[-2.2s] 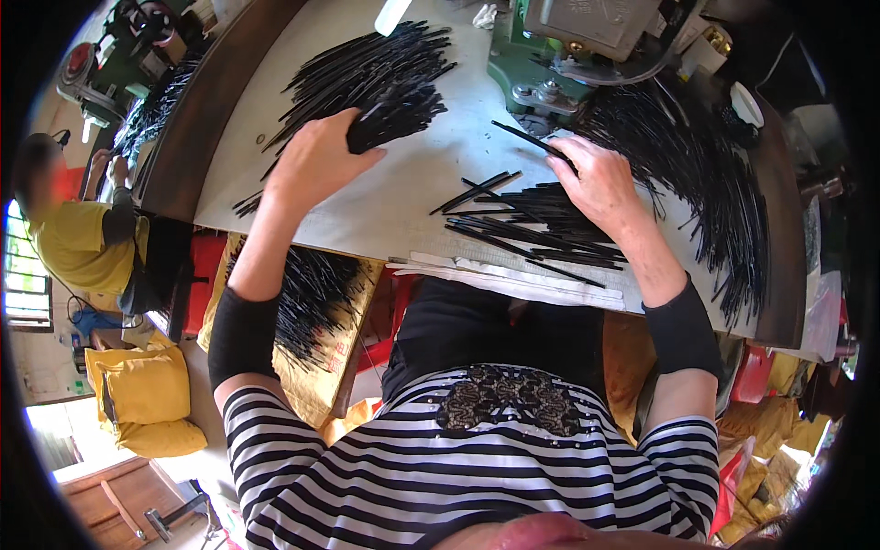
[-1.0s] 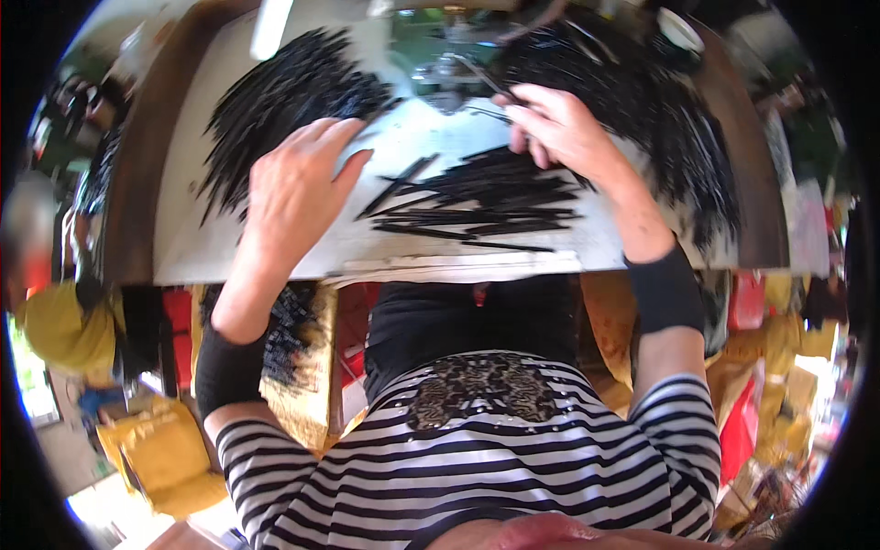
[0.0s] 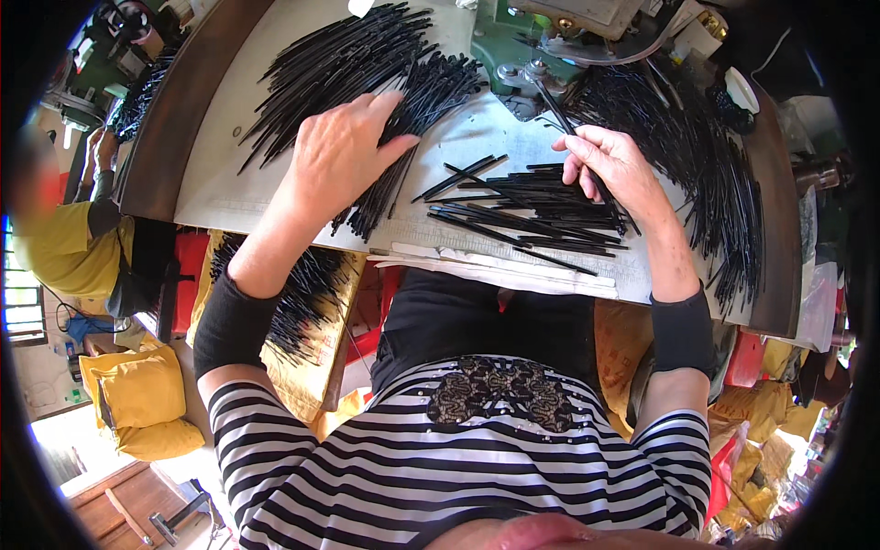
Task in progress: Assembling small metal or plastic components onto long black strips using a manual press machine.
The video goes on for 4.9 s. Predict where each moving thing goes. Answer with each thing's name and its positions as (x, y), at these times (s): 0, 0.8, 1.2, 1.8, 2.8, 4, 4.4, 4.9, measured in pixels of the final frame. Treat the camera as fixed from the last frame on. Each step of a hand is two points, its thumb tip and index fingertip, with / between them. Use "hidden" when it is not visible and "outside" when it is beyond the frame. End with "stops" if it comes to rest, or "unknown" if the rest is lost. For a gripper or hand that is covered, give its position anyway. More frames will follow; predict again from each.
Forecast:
bunch of thin black rods: (403, 135) (411, 158) stops
folding black umbrella rib: (588, 159) (585, 158) (585, 160) (584, 159) (585, 161) (556, 158) (553, 162) (557, 150)
thin black metal rod: hidden hidden (388, 105) (358, 110) (363, 113) (450, 132) (455, 133) (471, 125)
left hand: (407, 139)/(393, 102) (396, 109)/(393, 92) (389, 102)/(378, 94) (375, 76)/(379, 81) (388, 108)/(376, 95) (503, 78)/(502, 72) (513, 84)/(515, 72) (534, 69)/(534, 60)
right hand: (573, 142)/(558, 151) (572, 141)/(557, 151) (571, 141)/(556, 149) (571, 140)/(556, 150) (572, 140)/(554, 149) (544, 136)/(527, 131) (541, 137)/(523, 134) (551, 114)/(532, 117)

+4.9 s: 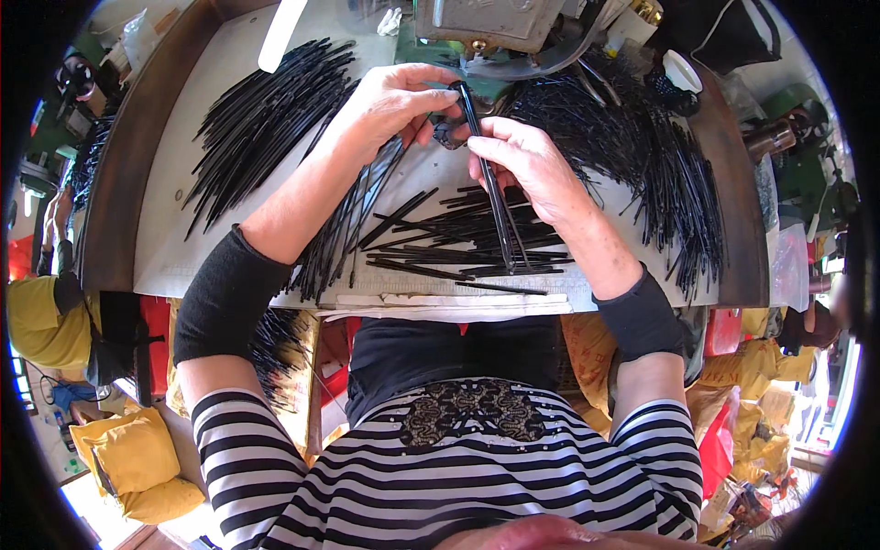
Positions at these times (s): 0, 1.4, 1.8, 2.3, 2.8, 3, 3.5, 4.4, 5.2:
folding black umbrella rib: (488, 175) (502, 178) (501, 174) (494, 167) (488, 170) (487, 169) (512, 189) hidden hidden
thin black metal rod: (399, 162) (428, 181) (429, 177) (425, 172) (420, 167) (420, 169) hidden hidden hidden
left hand: (456, 94)/(457, 82) (457, 93)/(456, 101) (459, 91)/(462, 105) (459, 88)/(457, 106) (456, 87)/(448, 110) (454, 89)/(445, 113) (474, 111)/(459, 135) (474, 222)/(471, 223) (642, 223)/(631, 213)
right hand: (477, 139)/(459, 144) (471, 127)/(463, 125) (470, 120)/(463, 120) (466, 117)/(458, 121) (462, 112)/(453, 115) (461, 114)/(451, 118) (475, 146)/(471, 172) (639, 173)/(678, 145) (676, 200)/(687, 171)

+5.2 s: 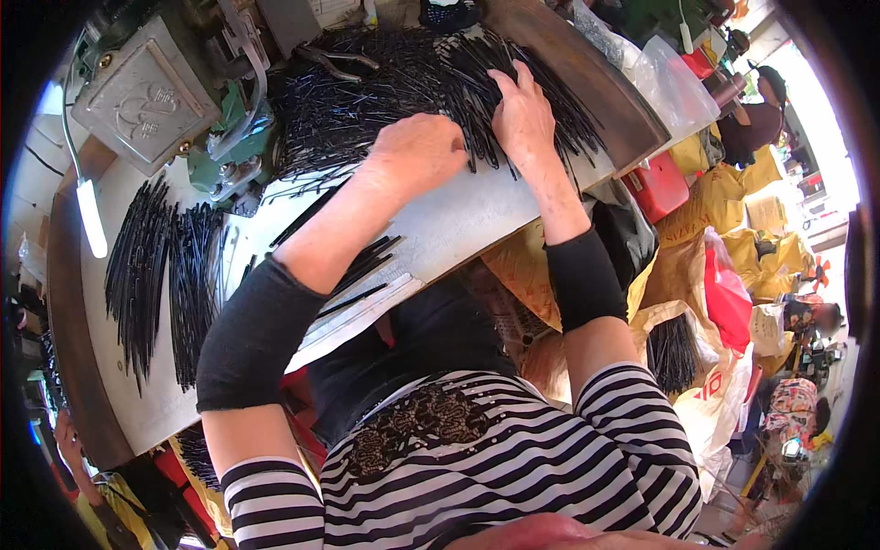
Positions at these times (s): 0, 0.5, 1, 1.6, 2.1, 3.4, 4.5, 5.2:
large bundle of black umbrella ribs: (516, 96) (527, 99) (531, 95) (538, 105) (525, 104) (508, 114) (513, 115) (505, 111)
left hand: (460, 156)/(450, 153) (489, 170)/(481, 170) (510, 116)/(495, 113) (508, 90)/(493, 98) (495, 89)/(485, 94) (489, 88)/(473, 86) (510, 75)/(499, 89) (501, 47)/(475, 67)
right hand: (505, 107)/(498, 73) (485, 109)/(494, 79) (503, 114)/(506, 77) (581, 138)/(609, 116) (568, 90)/(582, 76) (547, 80)/(547, 82) (514, 75)/(529, 82) (513, 60)/(503, 66)

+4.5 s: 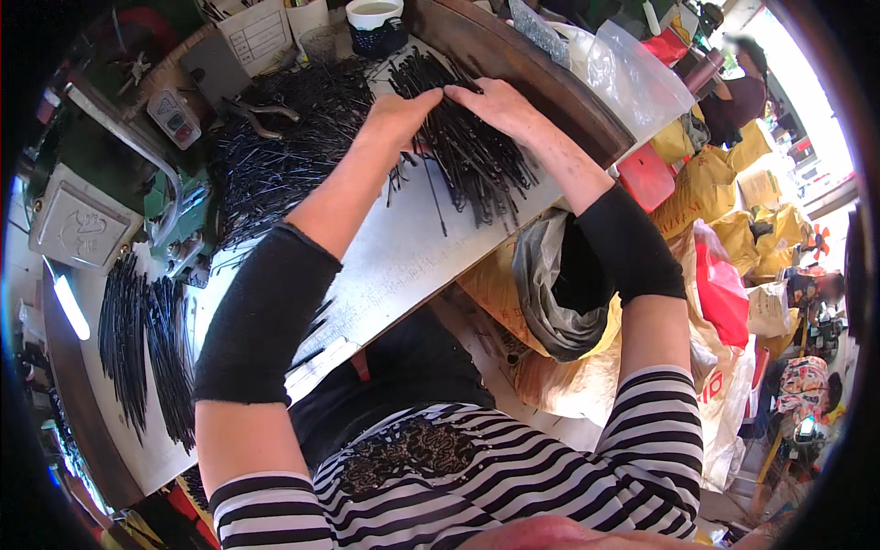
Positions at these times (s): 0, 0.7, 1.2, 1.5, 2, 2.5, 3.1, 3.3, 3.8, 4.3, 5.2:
large bundle of black umbrella ribs: (461, 135) (446, 135) (478, 74) (455, 63) (470, 85) (471, 102) (453, 103) (465, 102) (461, 83) (434, 63) (497, 108)
left hand: (442, 96)/(436, 112) (425, 67)/(409, 91) (500, 28)/outside (477, 59)/(446, 42) (498, 94)/(460, 69) (502, 126)/(460, 83) (486, 125)/(444, 83) (493, 129)/(449, 85) (478, 156)/(445, 109) (426, 126)/(409, 111) (487, 172)/(455, 107)
right hand: (452, 93)/(475, 96) (438, 81)/(434, 87) (499, 52)/(521, 10) (477, 85)/(493, 51) (482, 132)/(503, 78) (472, 148)/(502, 86) (471, 158)/(478, 90) (467, 139)/(482, 65) (436, 114)/(522, 28) (402, 124)/(508, 61) (484, 98)/(615, 36)

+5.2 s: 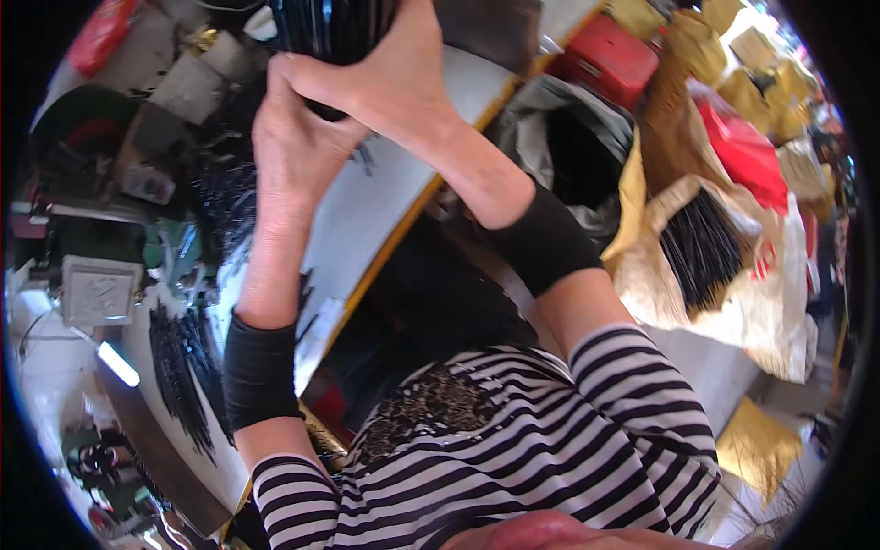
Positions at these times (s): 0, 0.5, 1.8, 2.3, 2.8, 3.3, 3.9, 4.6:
large bundle of black umbrella ribs: (330, 48) (419, 24) (683, 255) (677, 254) (675, 261) (659, 260) (659, 255) (672, 249)
cream woven sack with red print: (708, 261) (708, 261) (702, 258) (695, 257) (694, 254) (691, 257) (687, 261) (689, 267)
left hand: (375, 102)/(316, 67) (426, 87)/(373, 45) (642, 261)/(655, 241) (631, 221)/(634, 220) (629, 218)/(632, 215) (627, 213)/(627, 215) (624, 219)/(641, 209) (612, 205)/(618, 196)
right hand: (291, 52)/outside (387, 20)/outside (677, 244)/(693, 207) (669, 250)/(679, 212) (658, 255)/(670, 220) (643, 225)/(656, 211) (644, 205)/(660, 185) (662, 257)/(669, 220)

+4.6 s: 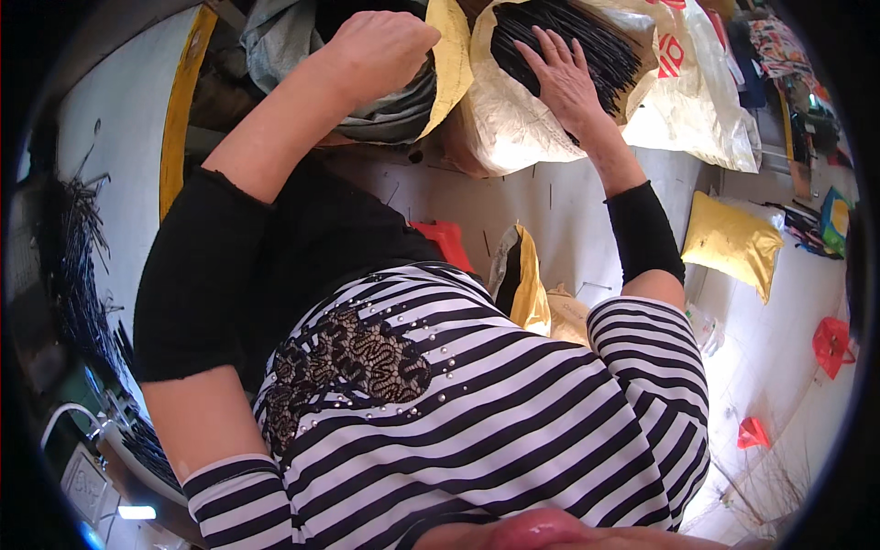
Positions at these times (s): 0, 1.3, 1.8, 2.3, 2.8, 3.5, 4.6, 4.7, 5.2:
left hand: (416, 55)/(423, 40) (212, 363)/(203, 357) (190, 437)/(178, 429) (188, 439)/(178, 433) (185, 456)/(176, 450) (172, 426)/(173, 427) (182, 461)/(181, 460) (180, 457)/(179, 455) (142, 445)/(144, 436)
right hand: (529, 85)/(519, 40) (108, 234)/(76, 224) (122, 229)/(100, 215) (112, 292)/(105, 276) (89, 283)/(88, 278) (87, 337)/(83, 329) (79, 341)/(73, 339) (83, 350)/(78, 349) (124, 407)/(125, 400)

